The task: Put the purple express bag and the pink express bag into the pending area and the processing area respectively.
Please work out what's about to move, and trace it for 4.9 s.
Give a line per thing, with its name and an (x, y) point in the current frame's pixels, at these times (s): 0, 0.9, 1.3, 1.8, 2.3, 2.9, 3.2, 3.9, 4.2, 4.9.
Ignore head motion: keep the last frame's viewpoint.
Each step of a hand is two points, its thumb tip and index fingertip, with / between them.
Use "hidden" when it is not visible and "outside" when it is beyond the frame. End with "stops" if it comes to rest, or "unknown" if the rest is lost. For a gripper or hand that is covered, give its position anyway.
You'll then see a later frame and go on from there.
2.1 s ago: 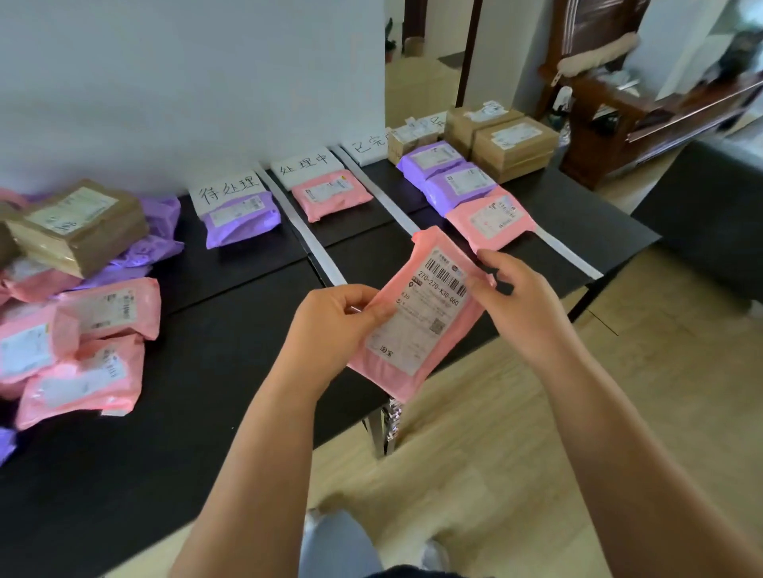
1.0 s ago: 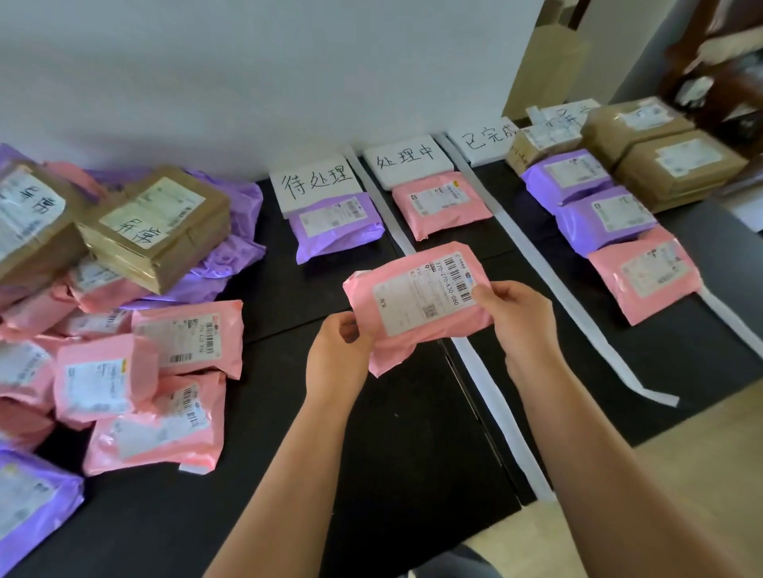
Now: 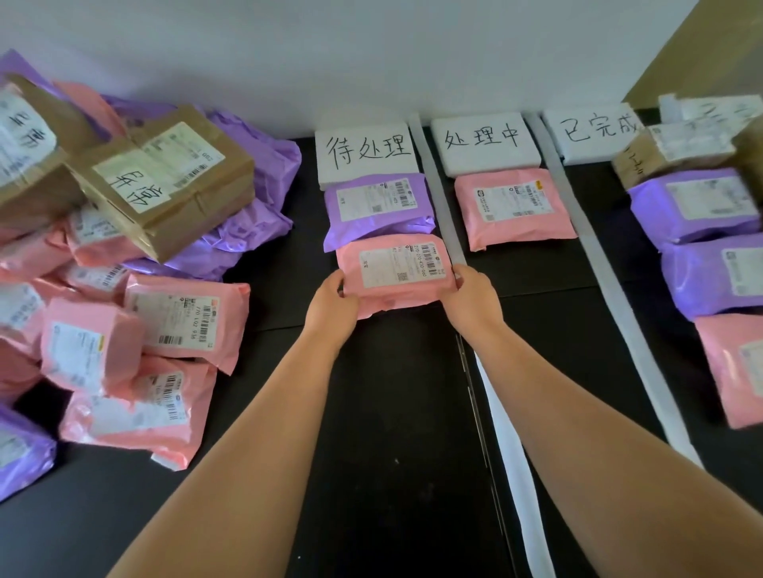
pink express bag with yellow-marked label: (91, 348) (91, 348) (91, 348) (79, 351) outside (18, 512) outside outside outside outside
left hand: (350, 298)/(361, 281) (116, 437)/(139, 394) (37, 426)/(44, 394) (47, 405)/(57, 373) outside outside outside unknown
right hand: (436, 281)/(440, 274) (257, 362)/(265, 345) (92, 350)/(111, 341) (92, 328)/(109, 295) (18, 336)/(5, 325) outside outside/(15, 540) unknown

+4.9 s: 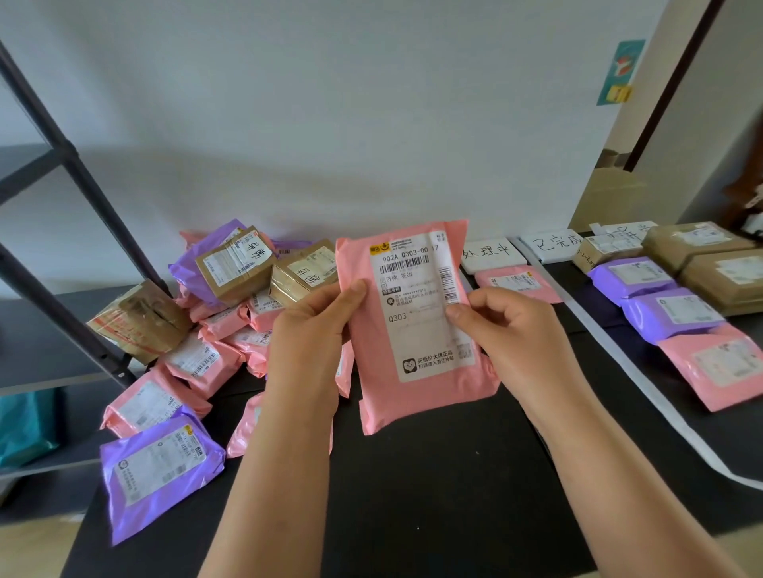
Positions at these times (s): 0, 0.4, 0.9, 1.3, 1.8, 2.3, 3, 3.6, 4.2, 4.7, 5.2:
pink express bag with yellow-marked label: (415, 322) (445, 304) (425, 305) (431, 319) (437, 307) (506, 352) (540, 361) (575, 343) (538, 328) (541, 325) (547, 324)
left hand: (363, 283)/(370, 284) (407, 298)/(413, 313) (393, 303)/(399, 314) (399, 311)/(396, 312) (410, 329)/(411, 323) (484, 363)/(494, 353) (496, 356)/(469, 324) (564, 345)/(558, 341) (547, 334)/(528, 328) (550, 334)/(533, 321) (499, 365)/(483, 345)
right hand: (450, 309)/(445, 317) (482, 284)/(477, 291) (462, 294)/(459, 307) (469, 304)/(462, 315) (487, 322)/(487, 316) (563, 333)/(561, 308) (619, 359)/(621, 362) (644, 333)/(647, 331) (588, 317)/(582, 314) (589, 321)/(585, 311) (554, 327)/(549, 317)

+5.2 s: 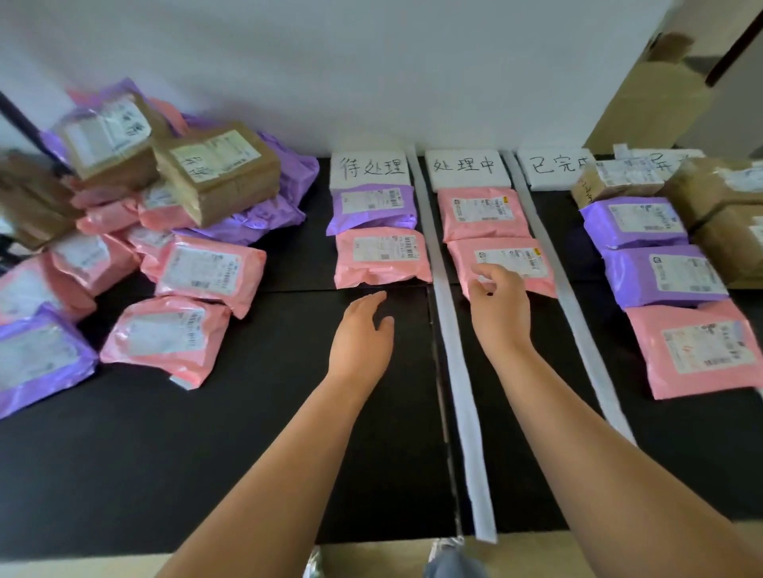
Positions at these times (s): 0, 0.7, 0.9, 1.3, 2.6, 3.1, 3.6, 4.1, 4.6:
crumpled pink express bag: (167, 337) (167, 337) (167, 337) (177, 338) (166, 330) (92, 287) (105, 283) (135, 292) (130, 288)
left hand: (386, 315)/(379, 287) (134, 391)/(148, 363) (126, 397)/(139, 370) (130, 354)/(136, 316) (72, 314)/(87, 306) outside outside (2, 286)/(27, 275) outside
right hand: (475, 278)/(476, 263) (202, 358)/(222, 338) (183, 368)/(212, 348) (197, 349)/(213, 339) (171, 293)/(168, 284) (41, 252)/(65, 242) (49, 253)/(53, 286) (47, 265)/(79, 264) (82, 280)/(80, 280)

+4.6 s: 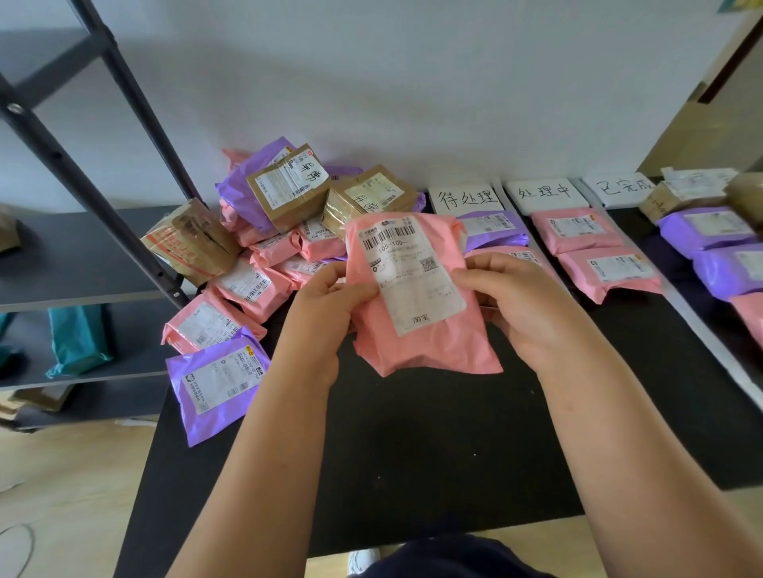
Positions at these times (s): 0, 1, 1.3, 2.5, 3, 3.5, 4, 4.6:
crumpled pink express bag: (415, 291) (412, 264) (408, 283) (462, 332) (662, 384) outside (746, 348) (677, 273)
left hand: (373, 288)/(374, 270) (369, 268)/(366, 272) (358, 259)/(361, 260) (399, 283)/(389, 259) (583, 351)/(565, 323) outside/(756, 400) (704, 334)/(684, 316) (662, 268)/(642, 255)
right hand: (451, 275)/(447, 276) (457, 271)/(463, 280) (474, 248)/(487, 230) (544, 312)/(544, 316) outside outside outside (732, 269)/(721, 262)

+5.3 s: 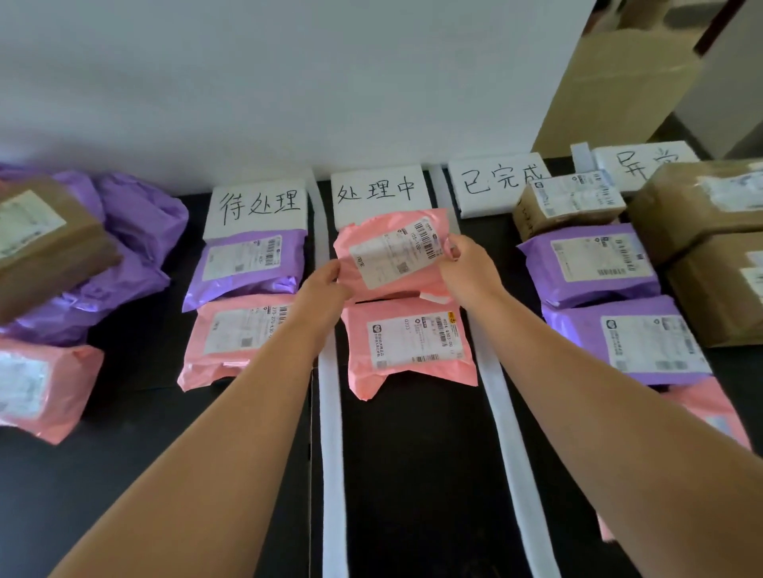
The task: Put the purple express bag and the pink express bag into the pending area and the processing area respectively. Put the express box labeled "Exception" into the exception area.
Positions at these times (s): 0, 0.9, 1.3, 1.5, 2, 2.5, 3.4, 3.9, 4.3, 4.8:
crumpled pink express bag: (395, 254) (376, 271) stops
cardboard box labeled Exception: (45, 248) (45, 248) (45, 248) (45, 248) (45, 248) (45, 248) (49, 248) outside outside outside
left hand: (349, 298)/(356, 270) (263, 385)/(252, 336) outside outside outside outside outside outside outside unknown
right hand: (443, 258)/(437, 248) (359, 331)/(376, 287) (58, 561)/(105, 479) outside outside outside outside/(11, 290) outside outside unknown

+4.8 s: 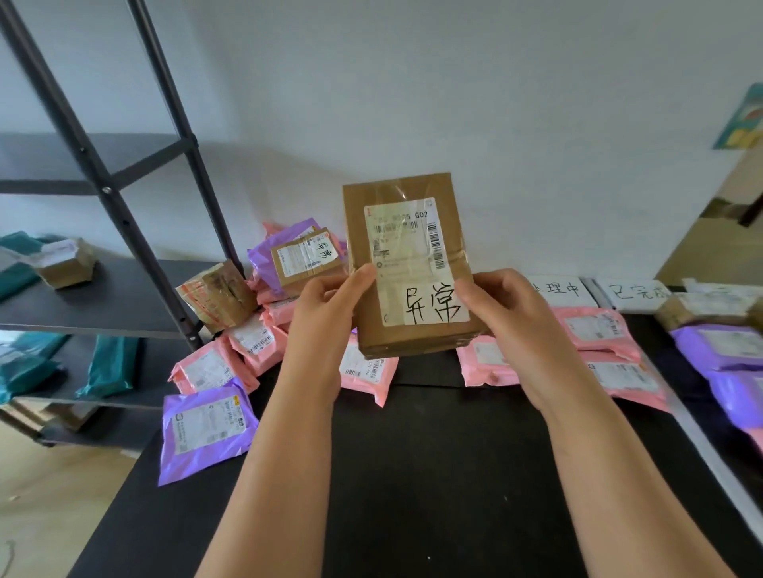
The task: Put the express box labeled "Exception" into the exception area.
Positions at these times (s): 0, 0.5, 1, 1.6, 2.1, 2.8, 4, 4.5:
cardboard box labeled Exception: (409, 263) (384, 255) (384, 250) (399, 258) (406, 263) (416, 286) (660, 484) outside
left hand: (370, 267)/(361, 274) (352, 259)/(326, 245) (340, 262)/(329, 235) (349, 277)/(333, 229) (339, 243)/(331, 238) (325, 248)/(347, 271) (624, 451)/(614, 434) outside
right hand: (457, 280)/(461, 277) (413, 282)/(428, 247) (434, 255)/(437, 227) (437, 268)/(452, 229) (455, 236)/(475, 222) (478, 237)/(468, 264) outside outside

